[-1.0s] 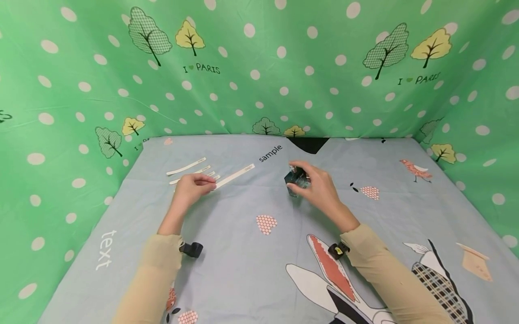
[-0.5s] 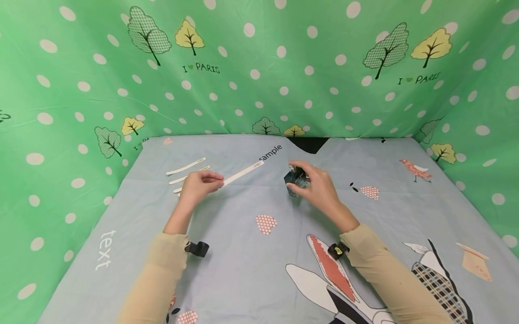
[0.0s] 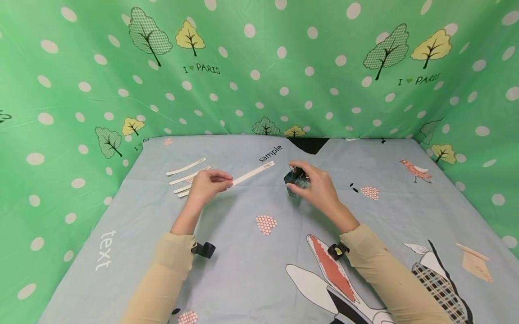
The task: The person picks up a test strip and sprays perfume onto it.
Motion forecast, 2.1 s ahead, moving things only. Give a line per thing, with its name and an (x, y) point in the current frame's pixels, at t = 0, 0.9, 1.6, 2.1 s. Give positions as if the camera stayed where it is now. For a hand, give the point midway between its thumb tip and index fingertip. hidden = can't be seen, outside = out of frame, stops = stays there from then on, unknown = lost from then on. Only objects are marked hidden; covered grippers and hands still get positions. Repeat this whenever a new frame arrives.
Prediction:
white paper test strip: (251, 174) (252, 173) (222, 181) (215, 189)
left hand: (228, 181) (229, 181) (201, 190) (193, 197)
right hand: (286, 174) (290, 170) (293, 170) (297, 166)

